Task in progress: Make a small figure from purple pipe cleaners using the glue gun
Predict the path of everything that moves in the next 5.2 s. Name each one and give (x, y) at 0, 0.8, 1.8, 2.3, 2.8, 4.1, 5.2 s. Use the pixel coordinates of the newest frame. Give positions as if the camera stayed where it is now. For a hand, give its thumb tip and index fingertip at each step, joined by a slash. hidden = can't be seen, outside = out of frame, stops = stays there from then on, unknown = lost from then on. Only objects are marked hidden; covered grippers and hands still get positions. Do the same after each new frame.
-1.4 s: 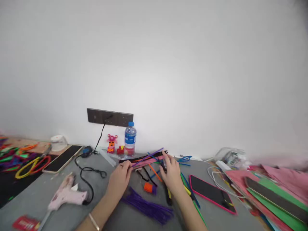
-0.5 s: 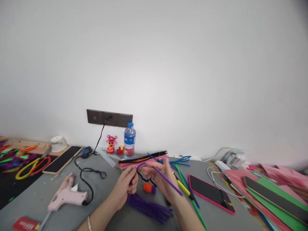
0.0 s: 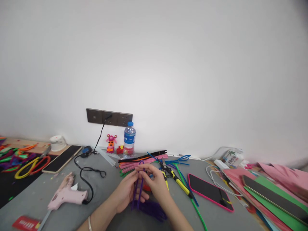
single purple pipe cleaner: (140, 180) (139, 186) (143, 176) (144, 175) (134, 164) (132, 163) (135, 164)
yellow and black pliers: (171, 177) (171, 177) (171, 177) (171, 177) (166, 179) (151, 185) (148, 185)
left hand: (142, 171)/(145, 173) (144, 174)/(145, 177) (145, 177)/(146, 187) (145, 178)/(148, 190) (137, 166)/(138, 171) (131, 167)/(129, 170) (132, 168)/(133, 172)
right hand: (141, 172)/(137, 168) (142, 172)/(141, 167) (144, 168)/(139, 175) (144, 167)/(142, 171) (164, 183)/(169, 168) (156, 176)/(143, 186) (147, 186)/(141, 167)

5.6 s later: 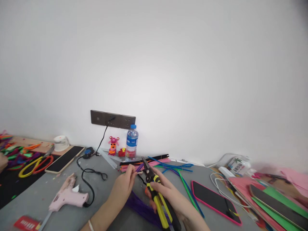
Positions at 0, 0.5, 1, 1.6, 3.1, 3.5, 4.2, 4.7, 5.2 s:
single purple pipe cleaner: (139, 168) hidden hidden hidden (188, 155) (161, 168) (149, 172) (153, 176) (154, 179)
yellow and black pliers: (155, 187) (171, 177) (165, 184) stops
bundle of purple pipe cleaners: (143, 209) (152, 212) (149, 214) (148, 210) (139, 178) stops
left hand: (135, 172)/(135, 176) (152, 230)/(153, 205) (143, 220)/(149, 212) (139, 212)/(148, 210) (133, 185)/(140, 173) (141, 181)/(142, 173) (147, 186)/(145, 185) (146, 184)/(143, 187) (148, 193)/(149, 196)
right hand: (151, 182)/(149, 166) (167, 175)/(175, 159) (159, 175)/(155, 174) (158, 193)/(153, 188) (194, 159)/(191, 160) (164, 167)/(162, 168) (158, 168)/(157, 162) (159, 169)/(157, 169) (149, 181)/(150, 184)

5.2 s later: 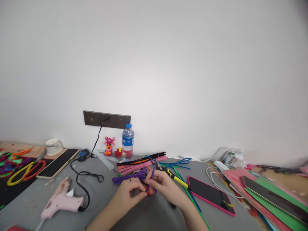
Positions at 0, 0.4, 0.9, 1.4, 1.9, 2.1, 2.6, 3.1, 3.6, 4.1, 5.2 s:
single purple pipe cleaner: (151, 178) (152, 177) (159, 169) (161, 168) (163, 166) (164, 166) (164, 165) (166, 165) (166, 165) (167, 164) (150, 174)
bundle of purple pipe cleaners: (132, 178) (132, 178) (133, 178) (122, 182) (130, 179) (129, 179) (119, 181) (127, 182) stops
left hand: (146, 192)/(146, 196) (143, 187)/(144, 190) (130, 175)/(129, 163) (142, 196)/(150, 180) (128, 178)/(127, 161) (131, 178)/(131, 161) (138, 190)/(148, 176) (121, 175)/(124, 164) (127, 172)/(131, 161) (131, 173)/(131, 162) (138, 180)/(138, 180)
right hand: (146, 181)/(146, 184) (149, 175)/(151, 182) (156, 167)/(156, 174) (159, 165)/(159, 171) (161, 163)/(160, 170) (161, 163)/(161, 169) (162, 163)/(161, 169) (162, 162)/(162, 168) (163, 163)/(162, 168) (162, 163)/(161, 168) (146, 173)/(146, 174)

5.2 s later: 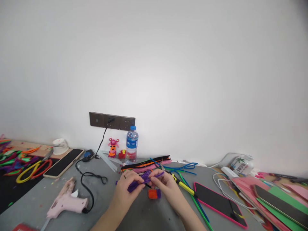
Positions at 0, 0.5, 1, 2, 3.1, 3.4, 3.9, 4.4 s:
single purple pipe cleaner: (154, 177) (153, 177) (152, 173) (152, 177) (151, 176) (150, 177) (150, 193) (149, 178)
left hand: (142, 183)/(142, 184) (146, 187)/(144, 189) (138, 175)/(138, 173) (143, 179)/(140, 185) (141, 177)/(142, 178) (144, 180)/(143, 180) (154, 206)/(147, 210) (142, 177)/(141, 179)
right hand: (151, 176)/(150, 177) (152, 174)/(149, 178) (155, 171)/(153, 172) (154, 175)/(152, 177) (155, 174)/(154, 174) (153, 175)/(152, 176) (146, 186)/(148, 193) (152, 176)/(151, 178)

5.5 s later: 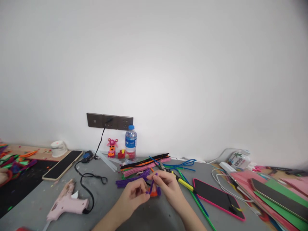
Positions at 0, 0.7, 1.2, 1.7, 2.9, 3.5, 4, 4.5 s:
single purple pipe cleaner: (152, 185) (148, 179) (147, 179) (145, 179) (143, 177) (146, 181) (144, 178) (146, 178)
left hand: (152, 194)/(142, 198) (143, 181)/(143, 183) (153, 204)/(152, 203) (143, 177)/(141, 181) (141, 173)/(138, 178) (148, 184)/(146, 189) (142, 176)/(140, 181) (146, 182)/(144, 184)
right hand: (152, 174)/(147, 181) (154, 171)/(149, 177) (142, 187)/(148, 200) (151, 173)/(149, 179) (145, 178)/(147, 182) (148, 175)/(149, 179) (147, 178)/(148, 180) (150, 174)/(152, 179)

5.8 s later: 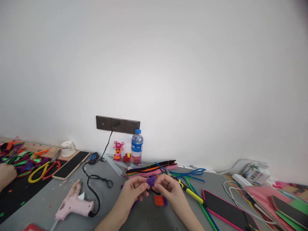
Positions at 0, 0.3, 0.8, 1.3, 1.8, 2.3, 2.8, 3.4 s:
single purple pipe cleaner: (151, 182) (149, 185) (154, 203) (153, 197) (150, 189) stops
left hand: (148, 183)/(147, 183) (151, 187)/(149, 195) (158, 206)/(154, 213) (153, 194)/(152, 204) (150, 187)/(147, 196) (150, 187)/(149, 193) (150, 189)/(150, 192) (150, 189)/(150, 195)
right hand: (154, 185)/(157, 187) (152, 189)/(154, 192) (153, 199)/(154, 199) (154, 198)/(152, 194) (149, 197)/(151, 190) (151, 191)/(152, 188) (152, 189)/(152, 189) (151, 192)/(153, 192)

